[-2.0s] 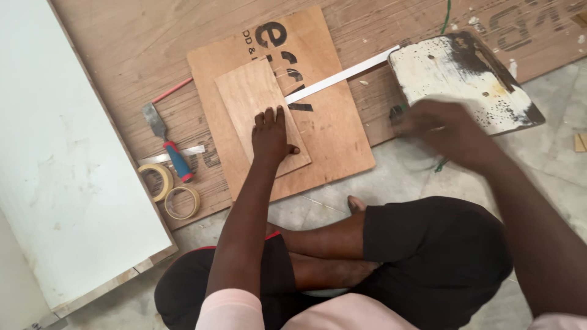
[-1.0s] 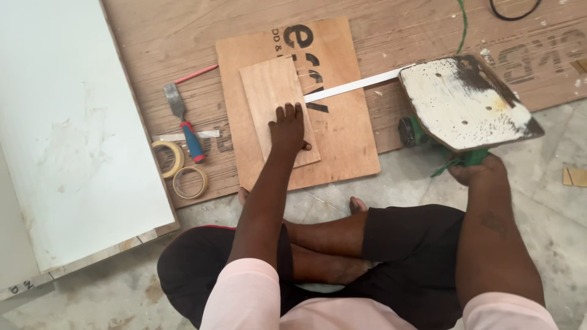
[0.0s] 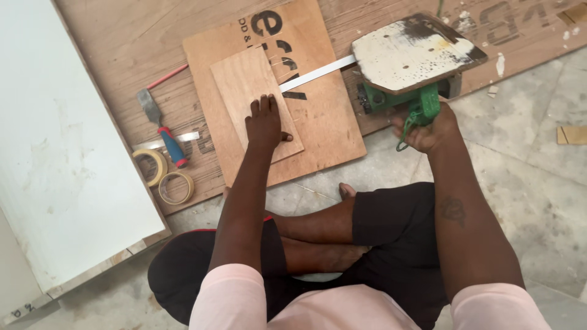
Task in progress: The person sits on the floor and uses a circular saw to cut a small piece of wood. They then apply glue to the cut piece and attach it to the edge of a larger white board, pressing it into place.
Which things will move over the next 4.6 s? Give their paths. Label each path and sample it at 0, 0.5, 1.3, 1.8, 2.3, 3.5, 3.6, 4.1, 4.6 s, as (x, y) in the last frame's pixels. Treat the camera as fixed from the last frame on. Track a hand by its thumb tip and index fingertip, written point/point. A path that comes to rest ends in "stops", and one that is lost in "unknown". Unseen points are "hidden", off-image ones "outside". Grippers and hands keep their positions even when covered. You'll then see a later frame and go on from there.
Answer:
green circular saw: (415, 66) (425, 67) (425, 67) (425, 67) (428, 58) (367, 83) (352, 83) (318, 92) (305, 91)
left hand: (291, 141)/(269, 95) (291, 139)/(269, 95) (293, 140)/(271, 96) (295, 137)/(272, 94) (294, 136)/(272, 92) (295, 135)/(269, 91) (296, 135)/(269, 90) (295, 133)/(267, 89) (294, 128)/(267, 86)
right hand: (434, 103)/(417, 104) (402, 154)/(398, 133) outside (418, 182)/(407, 178) (436, 102)/(421, 104) (368, 90)/(374, 70) (356, 94)/(360, 76) (330, 114)/(331, 97) (321, 98)/(321, 95)

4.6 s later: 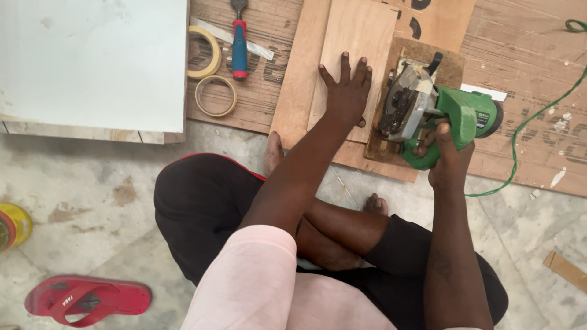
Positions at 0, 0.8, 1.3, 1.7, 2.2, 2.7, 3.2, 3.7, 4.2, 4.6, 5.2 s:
green circular saw: (433, 110) (436, 86) (436, 92) (438, 88) (443, 81) (446, 70) (436, 89) (441, 84) (441, 85) (438, 84) (438, 80)
left hand: (360, 125)/(368, 67) (363, 128)/(371, 69) (365, 126)/(372, 67) (364, 127)/(372, 67) (364, 128)/(372, 67) (364, 127)/(371, 66) (364, 110)/(370, 64) (369, 89)/(378, 53) (366, 89)/(378, 52) (365, 88)/(376, 52) (360, 96)/(375, 53)
right hand: (441, 127)/(438, 123) (444, 107)/(449, 92) (441, 118)/(448, 102) (443, 113)/(449, 97) (447, 102)/(453, 87) (449, 91)/(456, 74) (440, 113)/(447, 100) (443, 104)/(447, 98) (446, 103)/(448, 97) (444, 105)/(447, 99) (443, 100)/(446, 94)

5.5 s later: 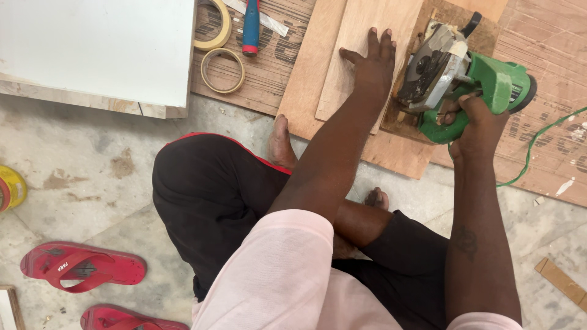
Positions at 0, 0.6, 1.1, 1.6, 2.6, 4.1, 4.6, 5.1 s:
green circular saw: (460, 78) (462, 74) (469, 70) (560, 89) (569, 166) (539, 153) stops
small plywood block: (371, 57) (371, 57) (371, 57) (371, 57) (371, 58) (348, 42) stops
short marble-patterned edge banding piece: hidden hidden hidden (409, 73) hidden (471, 110) (527, 214) (518, 242)
left hand: (376, 83)/(392, 41) (377, 80)/(393, 42) (381, 80)/(396, 43) (364, 121)/(396, 53) (419, 72)/(427, 57) (454, 104)/(456, 100) (512, 220)/(507, 208) (511, 262)/(537, 240)
right hand: (464, 100)/(466, 94) (467, 95)/(469, 90) (474, 89)/(474, 83) outside (521, 197)/(525, 186) (476, 163)/(479, 151) (547, 220)/(548, 212) (552, 243)/(545, 219)

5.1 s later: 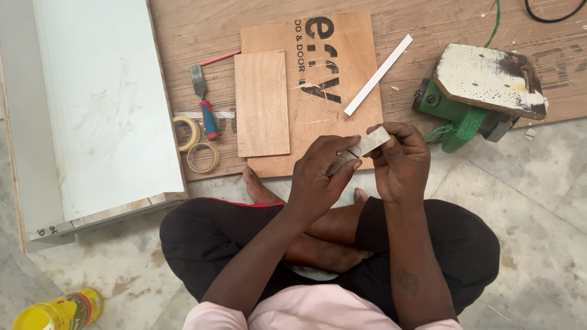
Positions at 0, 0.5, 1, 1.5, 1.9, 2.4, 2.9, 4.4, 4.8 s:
short marble-patterned edge banding piece: (361, 148) (361, 150) (362, 151) (353, 149) (326, 136) (246, 152) (125, 195) (31, 233) (37, 280)
large white wooden drawer: (92, 115) (92, 115) (92, 115) (92, 115) (92, 115) (92, 115) (92, 115) (36, 115) (58, 171)
left hand: (358, 162)/(355, 139) (359, 164)/(356, 142) (360, 166)/(358, 143) (346, 163)/(338, 129) (307, 149)/(296, 130) (245, 174)/(242, 161) (146, 217)/(118, 200) (11, 236)/(14, 246) (10, 278)/(10, 289)
right hand: (390, 139)/(387, 128) (397, 138)/(387, 130) (397, 138)/(388, 131) (391, 130)/(392, 119) (363, 130)/(365, 119) (268, 175)/(274, 175) (228, 187)/(227, 177) (178, 154)/(177, 137) (229, 150)/(227, 126)

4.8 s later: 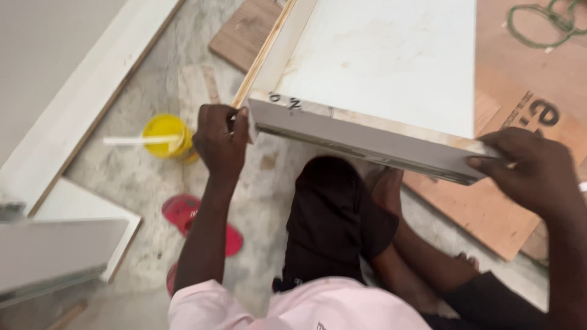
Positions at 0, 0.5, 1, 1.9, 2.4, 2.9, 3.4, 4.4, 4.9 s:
short marble-patterned edge banding piece: (249, 124) (234, 141) (266, 164) (271, 154) (272, 156) (270, 156) stops
large white wooden drawer: (371, 69) (380, 102) (347, 108) stops
left hand: (244, 107)/(235, 114) (262, 161)/(252, 160) (260, 185)/(259, 175) (274, 164)/(272, 164) (268, 170)/(277, 168) (268, 167)/(273, 165) (276, 170)/(266, 164) (277, 172)/(267, 169) (277, 173)/(266, 170)
right hand: (471, 162)/(485, 143) (410, 192)/(416, 184) (342, 154)/(342, 144) (271, 152)/(267, 145) (271, 146)/(263, 143) (269, 147)/(260, 146) (265, 150)/(257, 148) (264, 156)/(262, 143) (265, 156)/(264, 143)

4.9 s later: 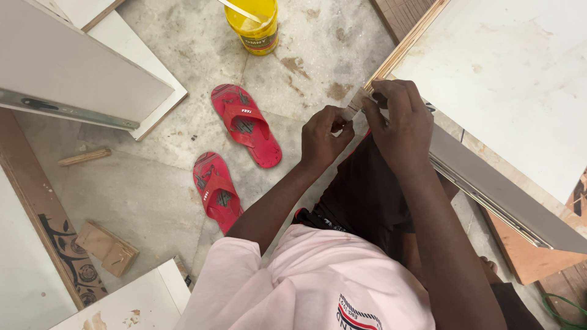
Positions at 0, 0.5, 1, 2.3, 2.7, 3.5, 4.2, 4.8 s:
short marble-patterned edge banding piece: (356, 101) (355, 104) (351, 106) (355, 111) (372, 116) hidden hidden outside
large white wooden drawer: (504, 96) (504, 96) (504, 96) (508, 115) (514, 99) (488, 123) stops
yellow glue bucket with applicator stick: (254, 24) (254, 24) (254, 24) (254, 24) (254, 24) (256, 34) outside outside
left hand: (350, 122)/(343, 114) (350, 125)/(342, 117) (347, 124)/(340, 119) (359, 128)/(347, 126) (377, 126)/(369, 108) (245, 33)/(234, 29) outside outside
right hand: (364, 101)/(376, 87) (364, 101)/(375, 88) (361, 103)/(371, 88) (450, 160)/(486, 147) (463, 159)/(490, 161) (510, 227)/(530, 221) outside outside

